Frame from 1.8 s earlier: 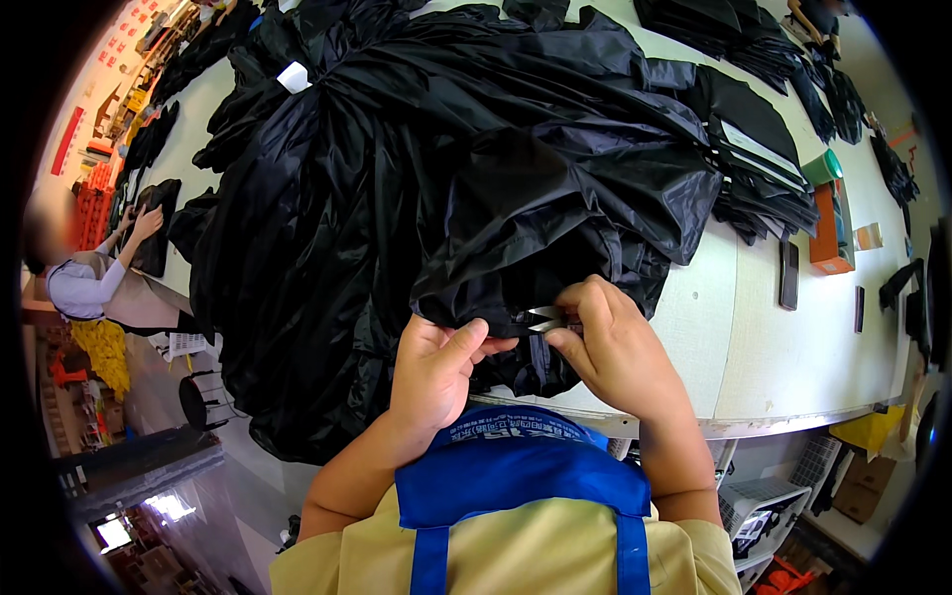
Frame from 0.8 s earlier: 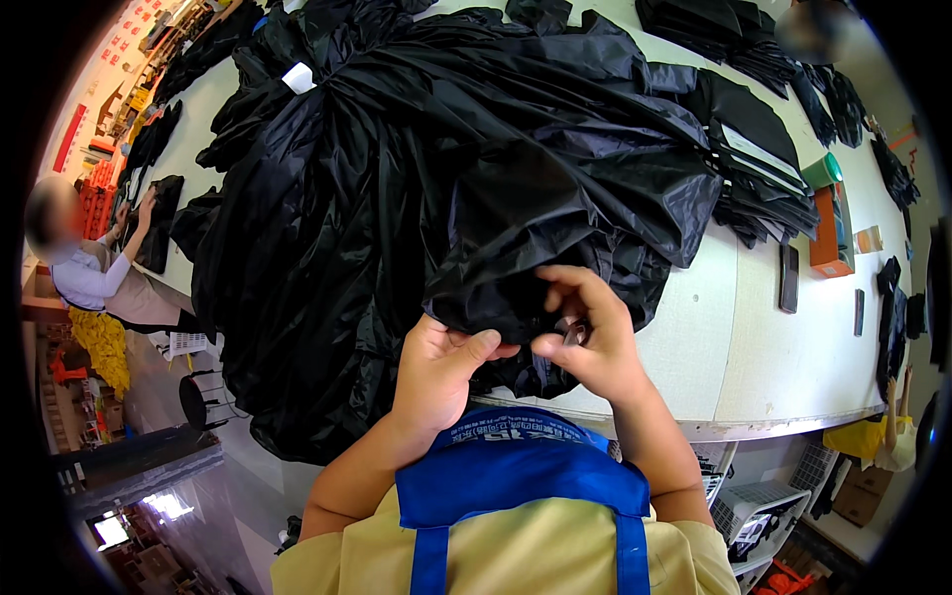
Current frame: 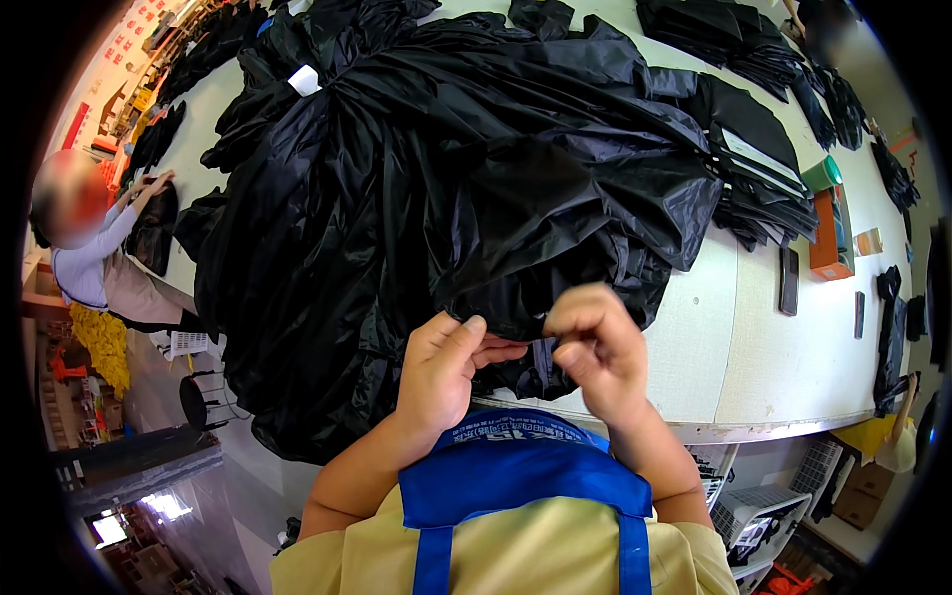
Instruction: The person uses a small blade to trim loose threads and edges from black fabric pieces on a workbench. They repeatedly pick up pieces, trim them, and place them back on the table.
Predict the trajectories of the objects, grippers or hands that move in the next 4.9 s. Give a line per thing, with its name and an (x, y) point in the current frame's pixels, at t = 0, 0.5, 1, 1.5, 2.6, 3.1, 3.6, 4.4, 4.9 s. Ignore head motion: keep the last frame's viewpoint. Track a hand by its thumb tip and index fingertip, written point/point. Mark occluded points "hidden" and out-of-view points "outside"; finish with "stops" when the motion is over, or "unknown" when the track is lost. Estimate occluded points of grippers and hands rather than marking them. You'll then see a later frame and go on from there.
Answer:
metal thread snips: (554, 343) (537, 349) (569, 446) hidden (553, 316) (626, 447) (609, 300) (638, 266) (654, 270)
black fabric piece: (528, 231) (533, 235) (532, 234) (538, 231) (553, 225) (559, 223) (604, 204) (622, 198) (621, 198)
left hand: (474, 320)/(504, 319) (479, 327)/(500, 339) (464, 320)/(503, 331) (470, 326)/(503, 334) (493, 319)/(505, 334) (498, 323)/(505, 317) (555, 307)/(554, 305) (598, 240)/(596, 251) (584, 238)/(597, 236)
right hand: (549, 347)/(555, 332) (540, 364)/(557, 334) (569, 469)/(554, 433) (551, 299)/(551, 298) (525, 310)/(529, 304) (624, 430)/(621, 403) (578, 297)/(575, 288) (632, 277)/(655, 260) (637, 281)/(664, 265)

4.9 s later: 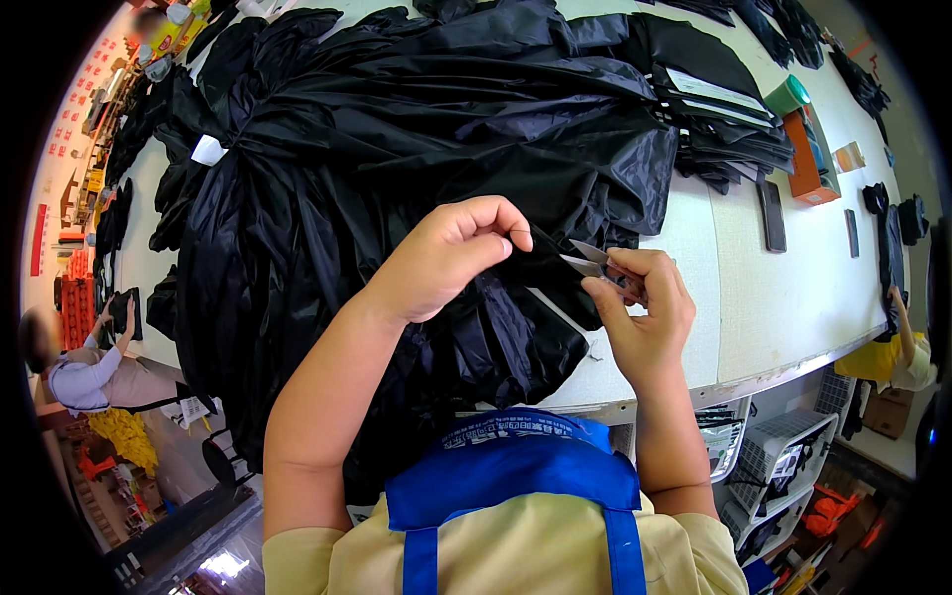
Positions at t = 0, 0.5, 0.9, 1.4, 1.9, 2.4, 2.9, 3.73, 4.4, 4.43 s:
metal thread snips: (604, 269) (583, 268) (578, 277) (581, 320) (711, 335) (653, 297) (613, 325) (615, 272) (549, 394) (538, 394)
black fabric piece: (547, 193) (550, 197) (553, 201) (550, 213) (531, 244) (571, 251) (556, 233) hidden hidden hidden
black fabric piece: hidden hidden hidden hidden (539, 369) (539, 369) (539, 308) (521, 331) (514, 322) (516, 322)
left hand: (510, 255)/(525, 249) (516, 262)/(536, 248) (518, 272)/(544, 255) (501, 284)/(519, 263) (468, 309)/(487, 301) (442, 382)/(430, 374) (510, 320)/(510, 318) (494, 378)/(488, 371) (455, 351)/(456, 339) (459, 353)/(458, 339)
right hand: (586, 286)/(614, 262) (586, 283)/(604, 257) (577, 296)/(592, 268) (547, 301)/(555, 276) (650, 342)/(650, 345) (635, 302)/(623, 290) (590, 327)/(594, 295) (581, 286)/(575, 292) (509, 395)/(513, 358) (507, 394)/(509, 358)

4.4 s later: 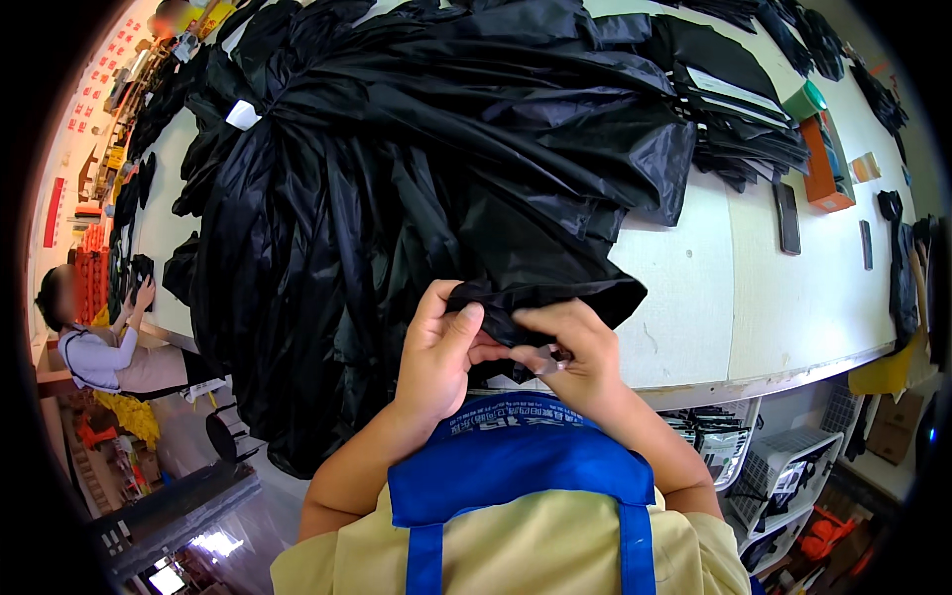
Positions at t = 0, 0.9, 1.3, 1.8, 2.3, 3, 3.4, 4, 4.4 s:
metal thread snips: (552, 358) (544, 335) (543, 336) hidden hidden (552, 238) (569, 212) (583, 175) (585, 224)
black fabric piece: (535, 268) (539, 264) (535, 269) (575, 193) (529, 196) hidden hidden hidden hidden
black fabric piece: hidden hidden hidden (507, 298) (524, 257) (501, 217) (464, 202) (456, 208) (444, 209)
left hand: (477, 310)/(476, 297) (488, 321)/(467, 312) (480, 326)/(459, 313) (415, 389)/(419, 387) (528, 316)/(528, 279) (520, 286)/(486, 232) (436, 214)/(445, 206) (393, 193)/(409, 212) (372, 203)/(382, 206)
right hand: (520, 357)/(525, 319) (533, 357)/(547, 326) (531, 354)/(541, 332) (584, 252)/(567, 253) (569, 249)/(565, 241) (522, 247)/(528, 246) (522, 240)/(524, 204) (554, 194)/(547, 186) (546, 243)/(561, 209)

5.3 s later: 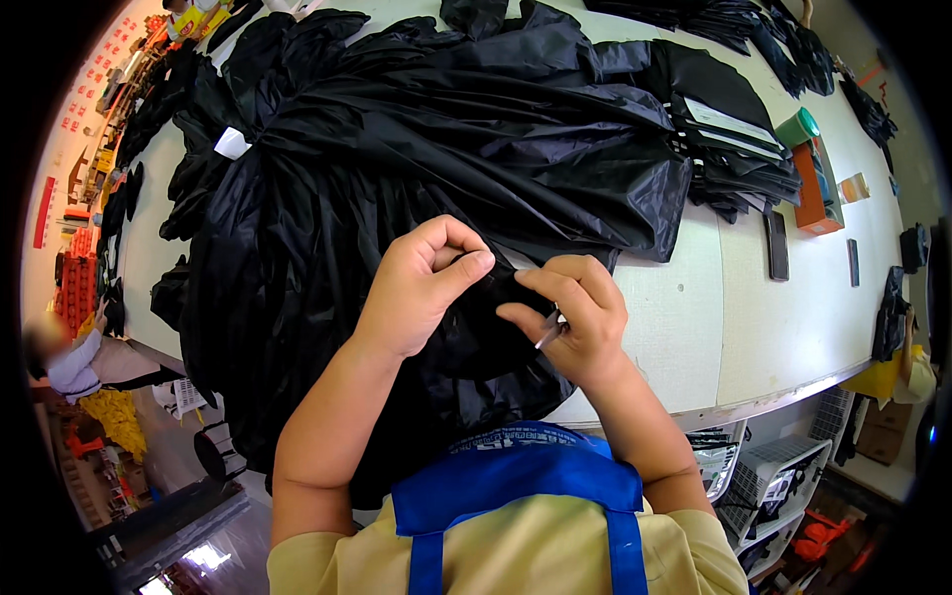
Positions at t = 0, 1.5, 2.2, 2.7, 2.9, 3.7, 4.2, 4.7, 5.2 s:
metal thread snips: (553, 332) (513, 284) (552, 285) (570, 285) (573, 308) (589, 261) (577, 308) (570, 270) (520, 300)
black fabric piece: (483, 305) (482, 317) (561, 254) hidden hidden hidden hidden hidden hidden
black fabric piece: hidden hidden (462, 282) (525, 265) (531, 289) (501, 301) (498, 317) (502, 323) (495, 329)
left hand: (486, 258)/(481, 254) (482, 268)/(482, 257) (489, 333)/(499, 303) (542, 331)/(542, 280) (513, 315)/(517, 298) (463, 285)/(469, 282) (507, 281)/(498, 266) (505, 287)/(487, 273) (507, 285)/(488, 275)
right hand: (512, 301)/(528, 277) (518, 306)/(532, 279) (614, 247)/(624, 239) (544, 300)/(552, 299) (546, 310)/(560, 293) (558, 278)/(549, 271) (543, 300)/(548, 272) (561, 294)/(573, 262) (538, 315)/(540, 290)

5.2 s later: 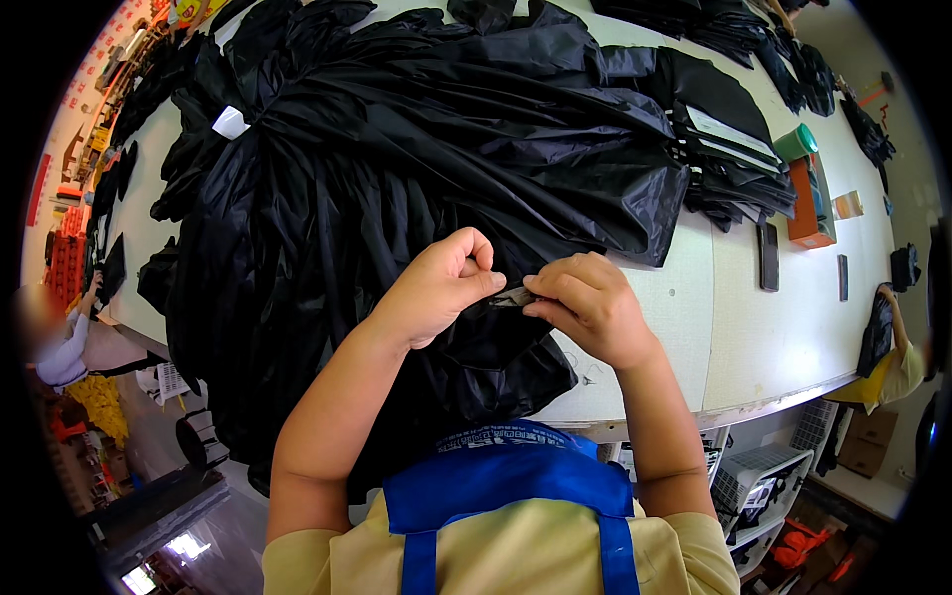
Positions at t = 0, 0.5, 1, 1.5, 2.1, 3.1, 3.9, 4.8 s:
metal thread snips: (518, 296) (606, 264) (588, 277) (586, 254) (592, 261) hidden (553, 339) (528, 307)
black fabric piece: (491, 324) (500, 305) (533, 246) hidden hidden hidden hidden hidden
black fabric piece: hidden hidden (482, 317) (504, 261) (495, 272) (474, 278) (436, 299) (412, 295)
left hand: (505, 281)/(487, 269) (487, 297)/(500, 283) (465, 364)/(467, 352) (474, 279)/(478, 256) (429, 273)/(443, 263) (388, 300)/(379, 270) (427, 334)/(444, 333) (444, 348)/(456, 329)
right hand: (535, 312)/(539, 287) (590, 260)/(596, 241) (592, 285)/(584, 268) (547, 268)/(537, 236) (560, 263)/(568, 266) (539, 291)/(544, 300) (515, 360)/(525, 367) (489, 323)/(488, 327)

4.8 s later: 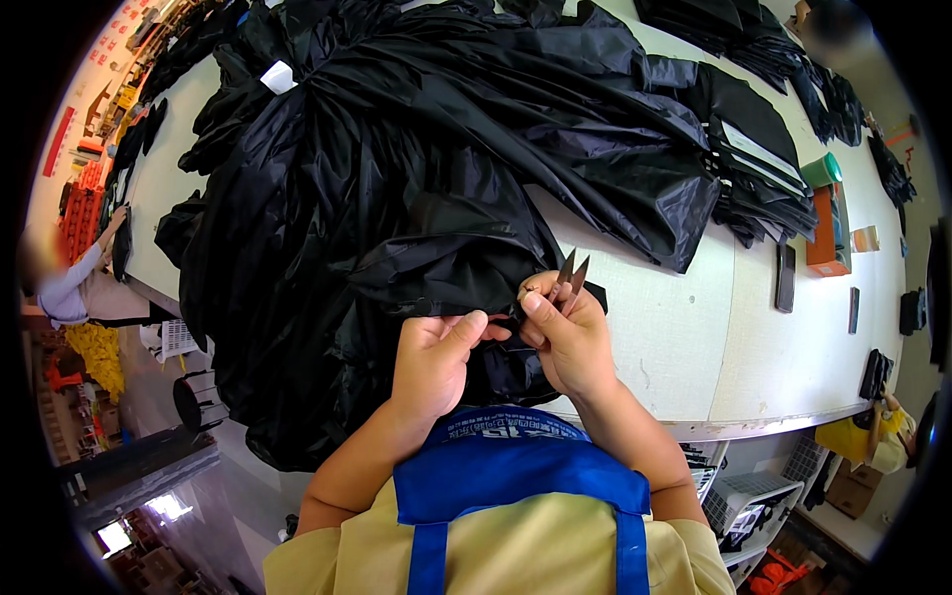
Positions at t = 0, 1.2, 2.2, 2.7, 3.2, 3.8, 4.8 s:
metal thread snips: (567, 286) (536, 312) (701, 246) (669, 328) (689, 399) (607, 427) (584, 412)
black fabric piece: (454, 260) (460, 259) (473, 281) hidden hidden hidden hidden
black fabric piece: (659, 201) (659, 201) (654, 203) (638, 265) (609, 286) (600, 314) (577, 304)
left hand: (480, 316)/(494, 299) (463, 321)/(483, 308) (437, 359)/(446, 361) (576, 355)/(574, 278) (512, 305)/(529, 296) (533, 382)/(538, 343) (545, 413)/(539, 358)
right hand: (528, 297)/(525, 301) (533, 331)/(542, 298) (691, 241)/(681, 239) (643, 331)/(612, 298) (658, 387)/(655, 386) (611, 397)/(616, 392) (586, 427)/(603, 401)

